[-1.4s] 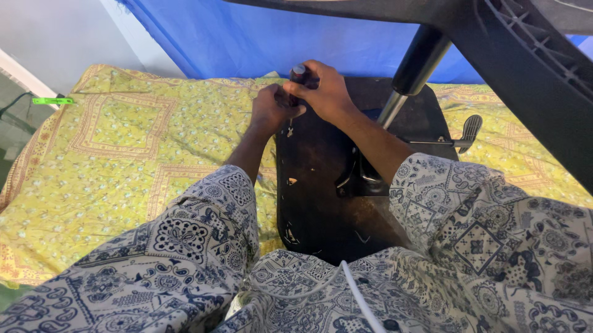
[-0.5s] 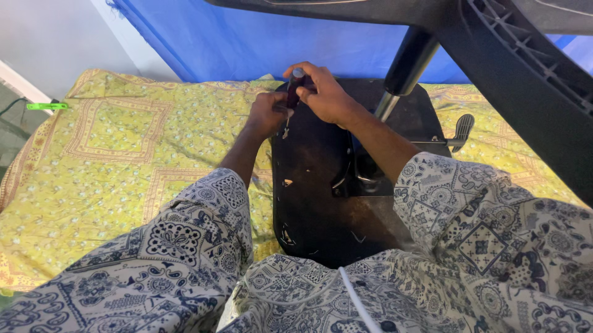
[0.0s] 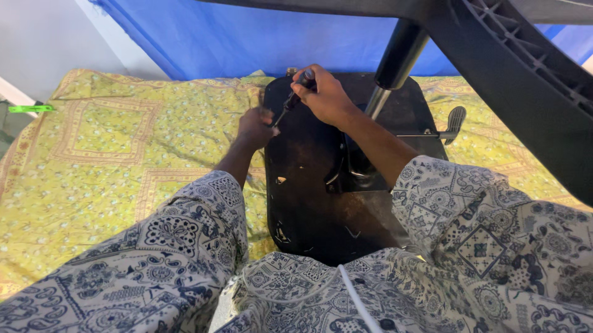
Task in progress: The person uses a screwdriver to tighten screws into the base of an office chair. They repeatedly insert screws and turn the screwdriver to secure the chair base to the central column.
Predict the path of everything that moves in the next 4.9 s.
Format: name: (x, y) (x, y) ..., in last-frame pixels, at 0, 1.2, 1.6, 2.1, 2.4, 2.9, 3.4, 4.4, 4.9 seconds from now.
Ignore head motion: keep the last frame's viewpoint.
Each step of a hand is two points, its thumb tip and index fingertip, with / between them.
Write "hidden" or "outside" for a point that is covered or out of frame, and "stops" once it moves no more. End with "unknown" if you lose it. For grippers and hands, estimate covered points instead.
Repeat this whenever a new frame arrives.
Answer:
dark-handled screwdriver: (291, 102) (357, 162) (384, 208) (414, 222) (435, 213) (445, 185) (442, 189) (439, 197) (478, 206)
small metal screw: (274, 130) hidden (339, 190) (370, 200) hidden hidden hidden hidden hidden
left hand: (279, 131)/(270, 116) (315, 157)/(319, 165) (336, 184)/(337, 189) (368, 196)/(362, 202) (365, 184)/(361, 187) (360, 185)/(355, 184) (353, 178)/(353, 172) (356, 190)/(338, 166) (329, 180)/(290, 164)
right hand: (295, 89)/(299, 83) (314, 147)/(321, 149) (345, 201)/(348, 193) (373, 207)/(382, 201) (401, 197)/(410, 193) (413, 167)/(421, 157) (413, 175)/(420, 165) (411, 180)/(424, 163) (440, 183)/(467, 185)

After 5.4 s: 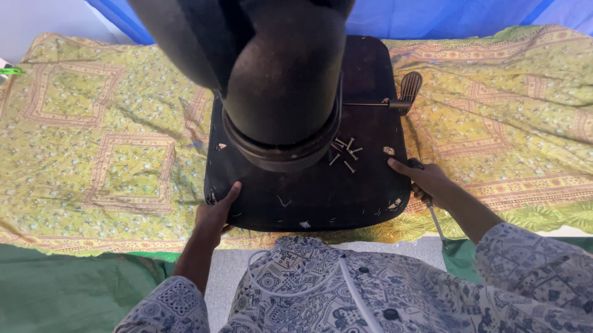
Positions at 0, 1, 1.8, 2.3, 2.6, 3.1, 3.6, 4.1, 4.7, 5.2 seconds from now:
dark-handled screwdriver: (425, 192) (383, 205) (412, 181) (404, 119) (396, 120) (389, 114) (394, 108) (396, 103) (401, 110) (402, 112)
upturned black office chair: (306, 120) (269, 125) (271, 122) (268, 121) (265, 125) (266, 125) (270, 129) (266, 130) (270, 125) (271, 119)
left hand: (238, 188)/(228, 201) (176, 166)/(175, 170) (196, 180)/(203, 208) (202, 186)/(222, 212) (202, 185)/(220, 208) (203, 185)/(217, 206) (203, 189)/(216, 205) (187, 184)/(207, 204) (185, 179)/(206, 200) (230, 164)/(188, 180)
right hand: (392, 165)/(415, 181) (349, 191)/(370, 196) (383, 153)/(384, 156) (375, 88)/(390, 102) (366, 91)/(380, 104) (365, 82)/(372, 96) (367, 86)/(380, 96) (373, 83)/(385, 88) (378, 89)/(390, 93) (369, 91)/(385, 79)

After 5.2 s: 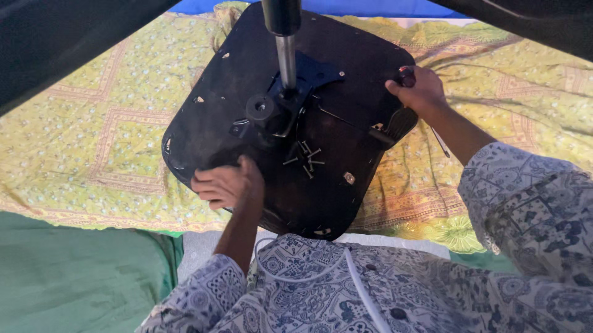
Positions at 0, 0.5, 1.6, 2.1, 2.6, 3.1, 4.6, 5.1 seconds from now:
dark-handled screwdriver: (421, 109) (429, 117) (434, 130) (437, 112) (381, 36) (372, 30) (389, 43) (387, 43)
upturned black office chair: (284, 111) (286, 112) (281, 127) (281, 122) (284, 116) (290, 111) (292, 82) (293, 85)
left hand: (241, 156)/(198, 171) (344, 89)/(343, 85) (550, 68)/(543, 25) (576, 25)/outside (584, 7)/outside (333, 102)/(331, 101) outside outside
right hand: (387, 86)/(404, 73) (390, 99)/(394, 91) (398, 105)/(396, 99) (394, 83)/(394, 71) (376, 20)/outside (374, 20)/outside (387, 51)/(395, 33) (381, 52)/(392, 36)

